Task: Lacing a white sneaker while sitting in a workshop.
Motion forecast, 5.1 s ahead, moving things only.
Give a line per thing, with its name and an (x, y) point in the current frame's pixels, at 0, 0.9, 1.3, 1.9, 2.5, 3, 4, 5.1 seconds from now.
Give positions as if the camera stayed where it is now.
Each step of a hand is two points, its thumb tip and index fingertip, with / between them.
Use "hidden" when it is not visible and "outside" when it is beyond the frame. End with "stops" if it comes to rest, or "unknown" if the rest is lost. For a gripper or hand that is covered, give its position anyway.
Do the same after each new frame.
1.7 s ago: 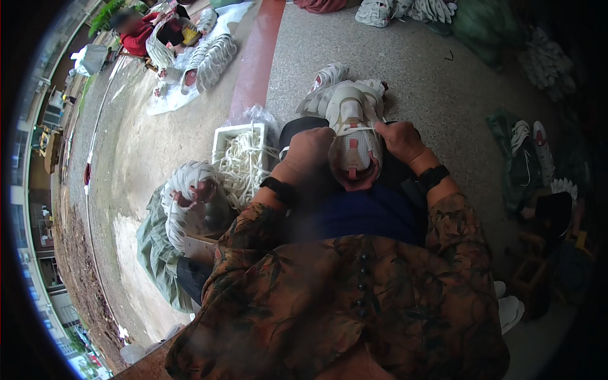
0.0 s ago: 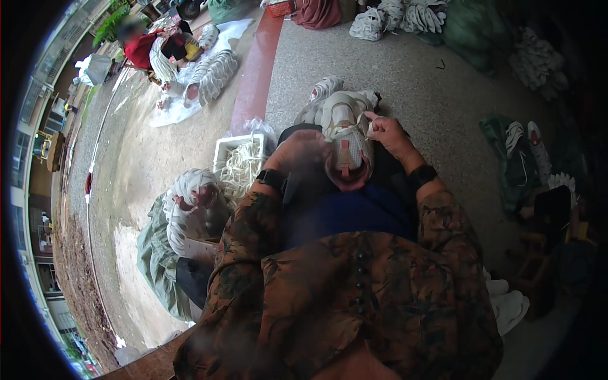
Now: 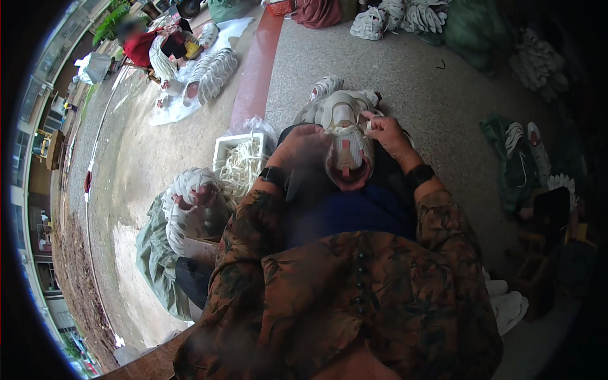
white sneaker with pink lining: (347, 142) (345, 141) (348, 142) (342, 129) (350, 139) (352, 128) (345, 142) (347, 142)
white shoelace: (348, 128) (345, 131) (351, 131) (341, 128) (361, 127) (366, 123) (346, 135) (349, 137)
left hand: (326, 135)/(327, 141) (330, 133)/(328, 131) (335, 132)/(331, 131) (336, 141)/(332, 141) (343, 152)/(337, 146) (354, 145)/(350, 143) (332, 140)/(331, 137) (329, 134)/(326, 137)
right hand: (366, 135)/(374, 138) (362, 137)/(365, 133) (366, 138)/(366, 132) (343, 140)/(346, 139) (394, 119)/(397, 121) (384, 117)/(384, 123) (364, 142)/(365, 137) (366, 136)/(371, 141)

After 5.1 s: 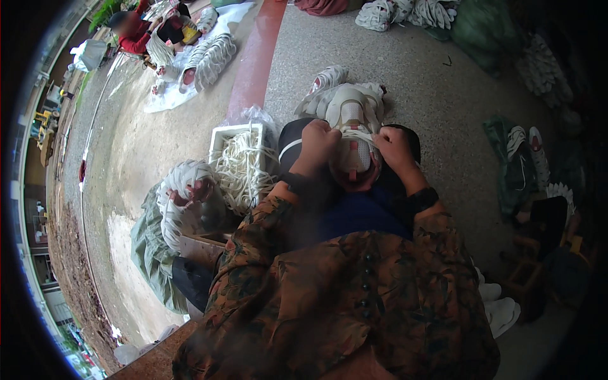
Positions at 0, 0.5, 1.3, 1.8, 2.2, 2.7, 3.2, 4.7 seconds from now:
white sneaker with pink lining: (353, 141) (353, 141) (353, 141) (353, 141) (353, 141) (353, 141) (352, 142) (349, 128)
left hand: (334, 131)/(331, 134) (268, 142)/(267, 141) (288, 154)/(289, 152) (166, 197)/(165, 199) (245, 158)/(245, 165) (339, 131)/(339, 140) (334, 135)/(337, 139) (344, 155)/(340, 154)
right hand: (374, 136)/(378, 141) (434, 149)/(437, 146) (417, 148)/(419, 149) (503, 194)/(503, 195) (429, 170)/(432, 173) (372, 137)/(379, 140) (367, 135)/(370, 134) (355, 144)/(352, 143)

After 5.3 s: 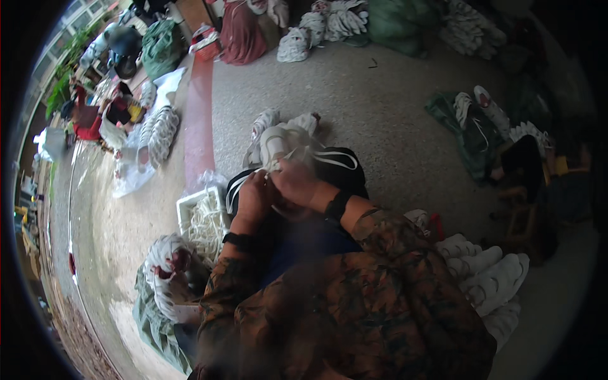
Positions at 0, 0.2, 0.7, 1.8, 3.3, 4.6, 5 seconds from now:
white sneaker with pink lining: (279, 157) (279, 156) (279, 156) (277, 161) (288, 175) (286, 174) (285, 168)
left hand: (270, 183)/(268, 179) (267, 182)/(267, 180) (264, 183)/(266, 186) (280, 179)/(278, 179) (290, 192)/(283, 184) (283, 179)/(282, 176) (286, 186)/(284, 182)
right hand: (277, 179)/(281, 177) (273, 181)/(277, 179) (271, 184)/(275, 180) (293, 174)/(295, 173) (326, 153)/(321, 159) (289, 172)/(291, 176) (291, 172)/(293, 174)

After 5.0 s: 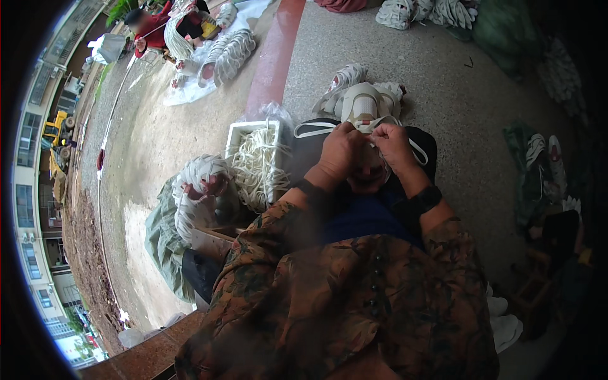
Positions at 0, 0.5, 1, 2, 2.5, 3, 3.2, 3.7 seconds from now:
white sneaker with pink lining: (364, 130) (366, 135) (370, 141) (375, 143) stops
white shoelace: (371, 126) (375, 130) (378, 130) (375, 127) (375, 128) (383, 131) (387, 133) (380, 129)
left hand: (360, 149)/(359, 144) (363, 143)/(363, 137) (370, 136)/(371, 132) (369, 123)/(373, 123) (369, 124)/(373, 124) (370, 125)/(372, 126) (371, 125)/(373, 126) (373, 120)/(375, 121)
right hand: (371, 137)/(372, 141) (385, 134)/(388, 138) (388, 134)/(384, 134) (374, 139)/(376, 137) (380, 137)/(382, 136) (398, 139)/(398, 136) (420, 121)/(418, 120) (384, 136)/(384, 137)

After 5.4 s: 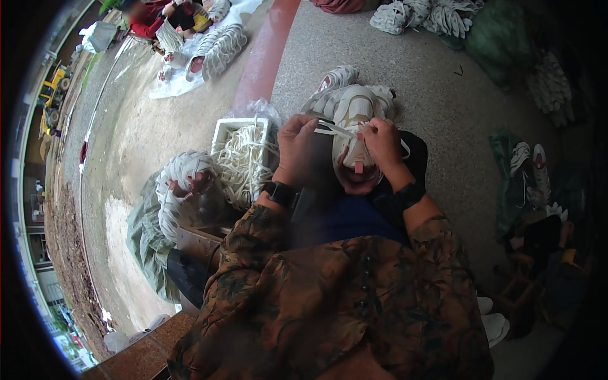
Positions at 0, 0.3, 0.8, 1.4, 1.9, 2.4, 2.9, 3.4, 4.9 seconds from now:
white shoelace: (342, 131) (363, 132) (358, 140) (360, 136) (359, 138) (356, 145) (359, 130) (365, 122) (363, 124)
left hand: (317, 123)/(320, 127) (328, 123)/(328, 130) (212, 151)/(211, 151) (337, 124)/(337, 128) (332, 133)/(329, 139) (272, 128)/(269, 126) (347, 153)/(342, 128) (352, 139)/(349, 125) (351, 137)/(342, 129)
right hand: (364, 129)/(370, 131) (386, 130)/(387, 132) (465, 181)/(466, 183) (377, 130)/(377, 132) (381, 138)/(386, 143) (455, 159)/(458, 155) (369, 158)/(377, 136) (383, 151)/(388, 137) (373, 131)/(381, 131)

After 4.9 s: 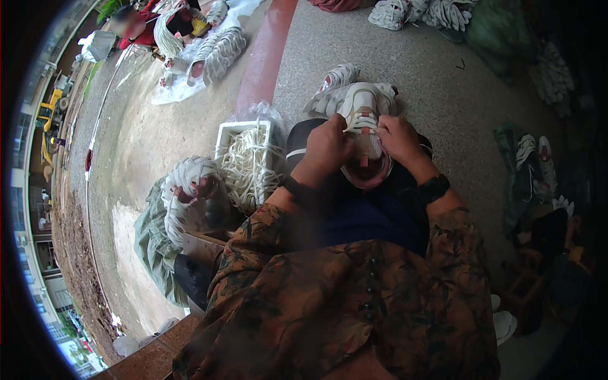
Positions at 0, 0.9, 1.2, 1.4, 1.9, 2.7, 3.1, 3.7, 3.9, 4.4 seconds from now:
white sneaker with pink lining: (364, 137) (362, 131) (362, 136) (363, 134) (363, 134) (365, 135) (365, 135) (366, 135) (366, 134) (363, 124)
white shoelace: (364, 123) (365, 124) (367, 129) (365, 129) (364, 126) (366, 123) (366, 124) (367, 122) (368, 121) (348, 121)
left hand: (353, 138)/(343, 130) (355, 145)/(354, 137) (333, 141)/(332, 133) (288, 136)/(289, 134) (205, 171)/(206, 170) (343, 131)/(340, 137) (342, 129)/(344, 135) (350, 131)/(347, 133) (356, 133)/(349, 130) (353, 141)/(349, 137)
right hand: (375, 130)/(383, 130) (381, 143)/(374, 138) (395, 139)/(391, 136) (436, 147)/(438, 147) (493, 189)/(493, 188) (387, 131)/(389, 133) (382, 130)/(390, 134) (380, 141)/(384, 140) (382, 136)/(384, 134) (361, 139)/(364, 137)

